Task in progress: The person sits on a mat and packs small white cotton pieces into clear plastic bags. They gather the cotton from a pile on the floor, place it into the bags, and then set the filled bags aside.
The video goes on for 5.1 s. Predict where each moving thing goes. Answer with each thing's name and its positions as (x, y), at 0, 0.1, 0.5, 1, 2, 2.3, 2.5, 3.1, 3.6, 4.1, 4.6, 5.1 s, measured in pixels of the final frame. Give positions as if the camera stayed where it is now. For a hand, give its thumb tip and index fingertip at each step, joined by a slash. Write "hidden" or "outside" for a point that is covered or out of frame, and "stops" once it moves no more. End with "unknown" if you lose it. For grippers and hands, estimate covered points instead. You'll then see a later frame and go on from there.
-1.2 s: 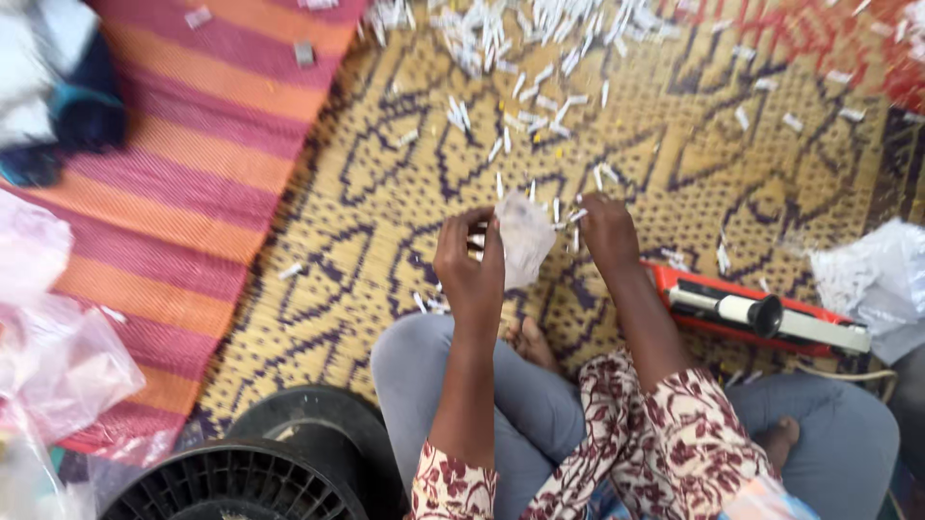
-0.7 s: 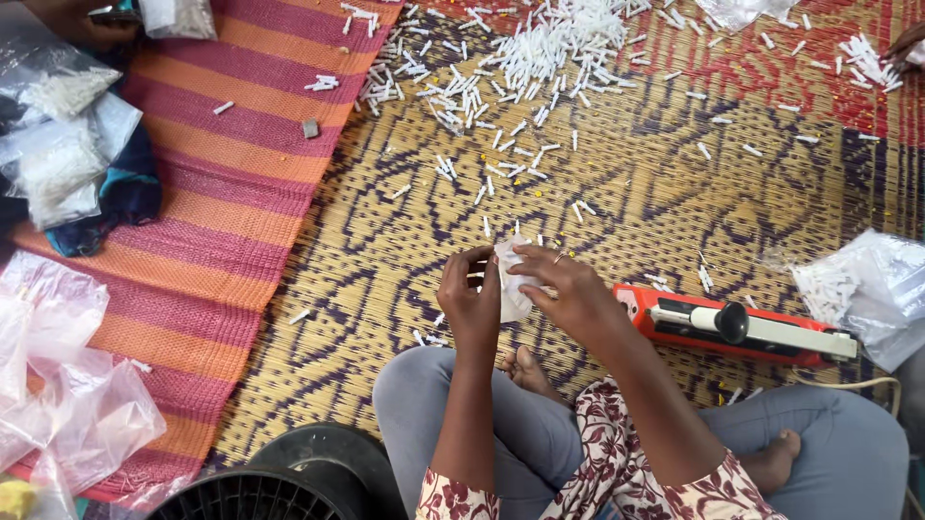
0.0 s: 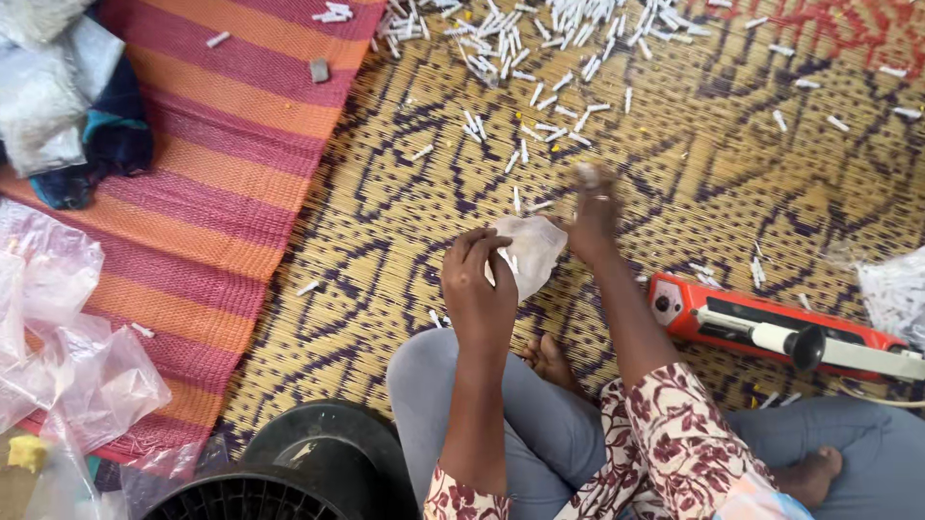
small clear plastic bag of cotton pieces: (529, 254) (530, 253) (532, 282) (652, 410) outside (737, 494) (696, 440) (708, 443) (677, 421) (701, 458) (695, 434) (662, 375)
left hand: (497, 253)/(502, 240) (505, 254)/(501, 236) (503, 294)/(513, 254) (603, 388)/(640, 359) outside/(717, 491) (657, 459)/(645, 419) (639, 440)/(621, 401) (654, 451)/(673, 444) (651, 468)/(660, 415) (703, 481)/(701, 472) (663, 414)/(642, 399) (644, 361)/(632, 341)
right hand: (547, 220)/(589, 172) (546, 237)/(553, 201) (587, 289)/(581, 277) (700, 404)/(681, 390) outside/(841, 510) (840, 501)/(873, 482) (783, 497)/(834, 433) (734, 458)/(760, 446) (719, 461)/(726, 428) (702, 433)/(709, 416) (753, 418)/(717, 379) (684, 390)/(672, 355)

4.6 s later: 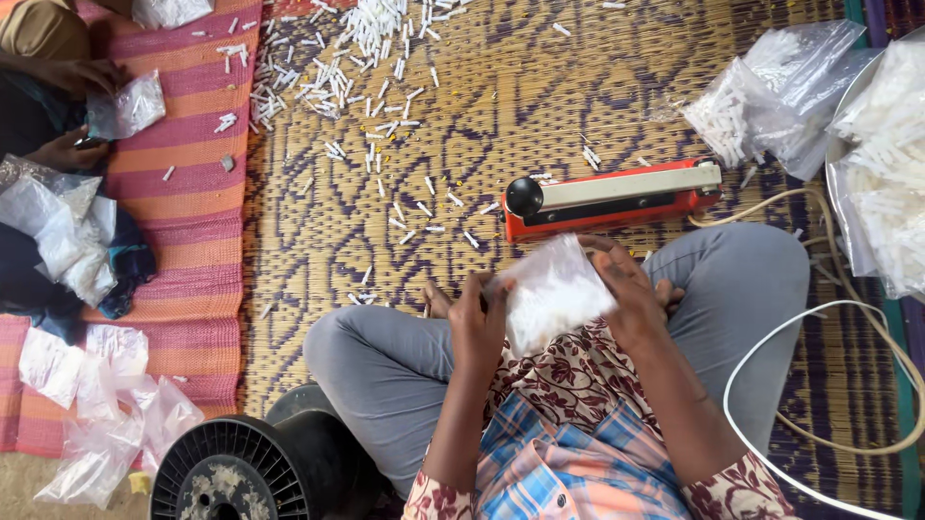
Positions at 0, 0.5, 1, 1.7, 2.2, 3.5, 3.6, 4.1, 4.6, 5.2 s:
small clear plastic bag of cotton pieces: (555, 295) (544, 262) (568, 244) (559, 240) (573, 234) (586, 235) (586, 242) (582, 235) (766, 135) (780, 99)
red and cream heat sealer: (611, 198) (611, 198) (611, 198) (607, 190) (606, 193) (613, 207) (617, 211) (613, 192) (632, 188) (632, 189)
left hand: (507, 285)/(492, 280) (505, 253)/(490, 241) (535, 141)/(522, 97) (551, 162)/(517, 120) (550, 157)/(534, 116) (568, 158)/(568, 147) (555, 167)/(554, 165) (548, 148)/(546, 147) (557, 145)/(559, 141) (561, 152)/(541, 154)
right hand: (597, 261)/(577, 244) (574, 268)/(575, 246) (586, 254)/(597, 232) (574, 252)/(583, 236) (579, 248)/(579, 236) (594, 247)/(600, 227) (594, 247)/(601, 229) (604, 240)/(604, 229) (803, 160)/(827, 135) (755, 122)/(729, 127)

